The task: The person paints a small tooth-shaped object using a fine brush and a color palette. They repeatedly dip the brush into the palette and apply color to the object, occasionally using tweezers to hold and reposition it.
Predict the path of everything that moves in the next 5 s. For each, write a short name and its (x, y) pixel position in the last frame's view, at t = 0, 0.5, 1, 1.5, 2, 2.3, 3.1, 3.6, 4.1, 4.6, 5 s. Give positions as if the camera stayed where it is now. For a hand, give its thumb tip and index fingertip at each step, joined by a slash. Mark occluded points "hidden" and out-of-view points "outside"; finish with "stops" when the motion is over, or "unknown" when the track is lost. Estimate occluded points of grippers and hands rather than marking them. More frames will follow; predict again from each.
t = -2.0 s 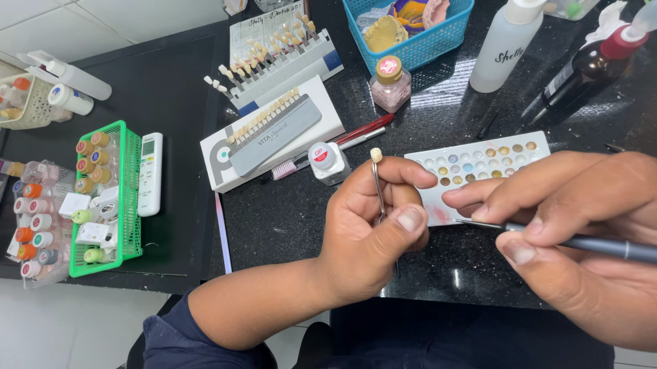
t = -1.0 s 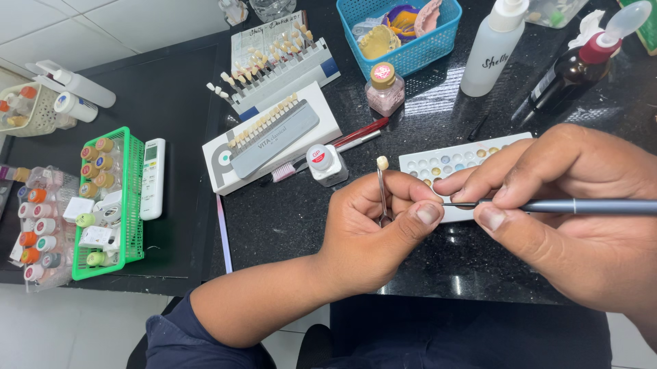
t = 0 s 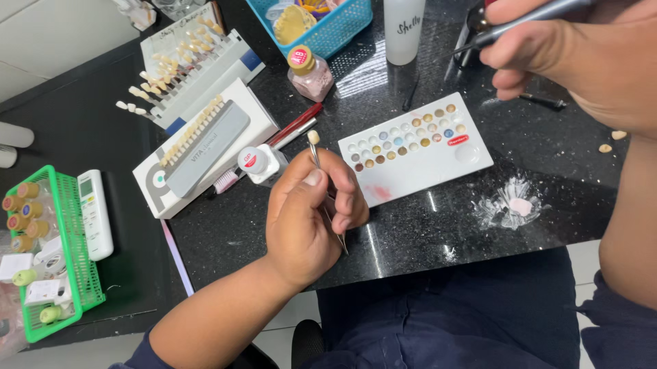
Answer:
fine grey paintbrush: (544, 13) (514, 51) (476, 59) (477, 50) (530, 37) (525, 38) (519, 39) (514, 41) (518, 38) (634, 30) (549, 93)
metal tweezers: (328, 200) (344, 190) (345, 190) (343, 191) (352, 190) (351, 192) (354, 192) (353, 191) (352, 190) (362, 188) (357, 185)
small ivory tooth crown: (313, 136) (334, 133) (338, 133) (334, 134) (344, 132) (345, 133) (350, 134) (349, 134) (348, 133) (332, 136) (322, 132)
left hand: (317, 171)/(342, 188) (334, 172)/(367, 177) (335, 172)/(369, 181) (334, 171)/(364, 180) (343, 168)/(375, 175) (342, 168)/(377, 178) (345, 170)/(382, 180) (344, 170)/(379, 181) (342, 170)/(379, 180) (343, 168)/(378, 176) (340, 169)/(363, 158)
right hand: (513, 45)/(503, 35) (482, 85)/(492, 82) (440, 103)/(445, 98) (441, 102)/(444, 95) (489, 72)/(495, 67) (489, 80)/(496, 72) (488, 89)/(496, 87) (489, 88)/(495, 88) (487, 90)/(495, 79) (479, 99)/(503, 74) (416, 102)/(419, 87)

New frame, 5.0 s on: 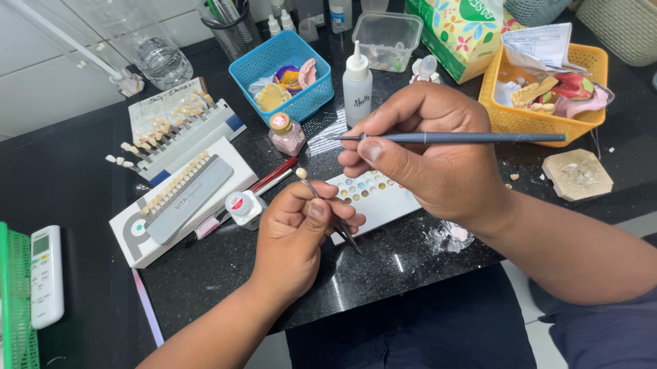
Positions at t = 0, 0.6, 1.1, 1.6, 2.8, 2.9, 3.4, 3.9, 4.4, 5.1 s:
fine grey paintbrush: (457, 137) (464, 163) (434, 210) (438, 229) (443, 226) (442, 226) (446, 223) stops
metal tweezers: (333, 215) (338, 222) (352, 231) (353, 232) (356, 241) stops
small ivory tooth crown: (302, 173) (312, 186) (338, 195) (342, 196) (349, 200) (350, 202) stops
left hand: (319, 202)/(336, 194) (327, 217)/(333, 207) (343, 230)/(351, 221) (345, 233)/(351, 225) (348, 236)/(359, 234) (347, 236)/(360, 234) (349, 238)/(362, 236) stops
right hand: (376, 146)/(376, 136) (397, 167)/(413, 153) (388, 218)/(394, 199) (380, 225)/(391, 208) (391, 228)/(398, 209) stops

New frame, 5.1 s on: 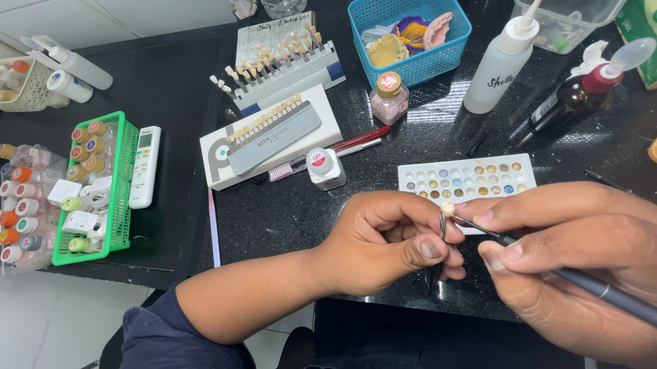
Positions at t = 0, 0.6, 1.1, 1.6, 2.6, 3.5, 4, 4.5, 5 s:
fine grey paintbrush: (577, 278) (578, 278) (582, 278) (578, 280) (567, 277) (556, 286) (544, 291) (548, 288) (553, 277)
metal tweezers: (438, 253) (444, 255) (445, 256) (445, 255) (447, 249) (444, 243) (441, 241) (442, 242) (437, 239)
left hand: (431, 245)/(445, 243) (437, 249)/(440, 246) (440, 249)/(441, 248) (440, 248)/(440, 246) (442, 246)/(439, 243) (449, 245)/(441, 235) (449, 242)/(441, 232) (447, 243)/(439, 233) (438, 234)/(440, 229)
right hand: (494, 256)/(517, 239) (494, 254)/(521, 238) (499, 257)/(526, 242) (491, 249)/(520, 238) (482, 249)/(505, 239) (473, 253)/(501, 239) (467, 261)/(481, 250) (464, 255)/(483, 236) (468, 261)/(478, 245)

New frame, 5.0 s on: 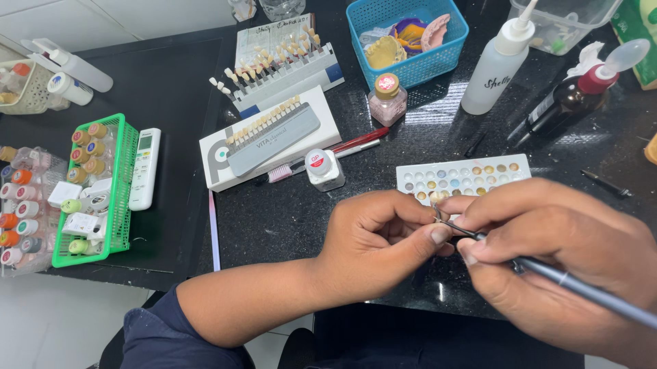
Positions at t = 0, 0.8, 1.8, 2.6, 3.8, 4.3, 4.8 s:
fine grey paintbrush: (550, 274) (556, 266) (558, 272) (556, 274) (571, 263) (565, 266) (575, 262)
metal tweezers: (436, 238) (430, 247) (434, 248) (434, 249) (427, 251) (425, 243) (427, 245)
left hand: (438, 233)/(440, 228) (436, 239)/(439, 235) (437, 241)/(438, 237) (437, 243)/(435, 241) (427, 237)/(440, 231) (427, 232)/(449, 226) (427, 233)/(446, 232)
right hand: (467, 259)/(476, 243) (477, 240)/(493, 226) (477, 250)/(497, 233) (474, 254)/(491, 243) (493, 240)/(513, 224) (485, 240)/(508, 226) (496, 233)/(520, 218)

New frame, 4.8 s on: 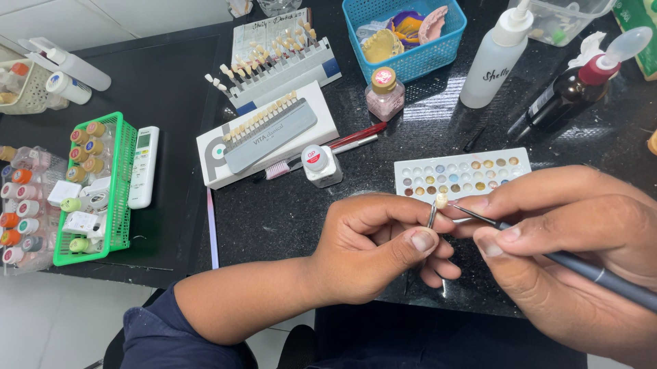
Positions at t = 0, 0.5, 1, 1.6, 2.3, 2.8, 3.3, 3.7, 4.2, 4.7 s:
fine grey paintbrush: (571, 262) (571, 268) (571, 269) (574, 272) (574, 272) (575, 274) (570, 277) (574, 275) (565, 275) (569, 272)
right hand: (491, 234)/(514, 218) (487, 246)/(508, 232) (492, 245)/(516, 228) (491, 247)/(520, 231) (488, 245)/(515, 233) (491, 249)/(517, 232) (481, 252)/(507, 241) (485, 248)/(512, 235) (479, 249)/(500, 239) (483, 242)/(503, 228)

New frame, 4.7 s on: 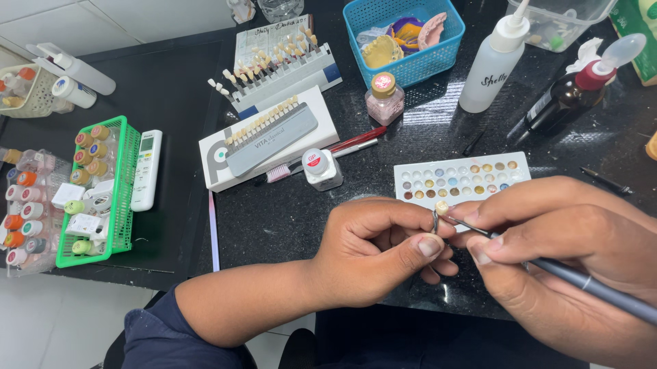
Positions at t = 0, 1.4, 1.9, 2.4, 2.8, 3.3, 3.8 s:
fine grey paintbrush: (565, 274) (345, 281) (303, 279) (331, 276) (377, 297) outside hidden
metal tweezers: (429, 249) outside (362, 366) (316, 310) (341, 347) (353, 345) (337, 368)
small ivory tooth crown: (441, 207) outside (386, 343) (328, 284) (354, 320) (361, 321) (319, 345)
left hand: (430, 243)/(447, 234) outside (367, 361)/(383, 362) (318, 308)/(327, 305) (346, 342)/(354, 331) (357, 340)/(360, 325) (325, 361)/(335, 346)
right hand: (481, 245)/(501, 231) (380, 300)/(411, 283) (440, 361)/(435, 356) (371, 285)/(393, 277) (407, 300)/(418, 295) (416, 339)/(429, 336) (373, 352)/(375, 356)

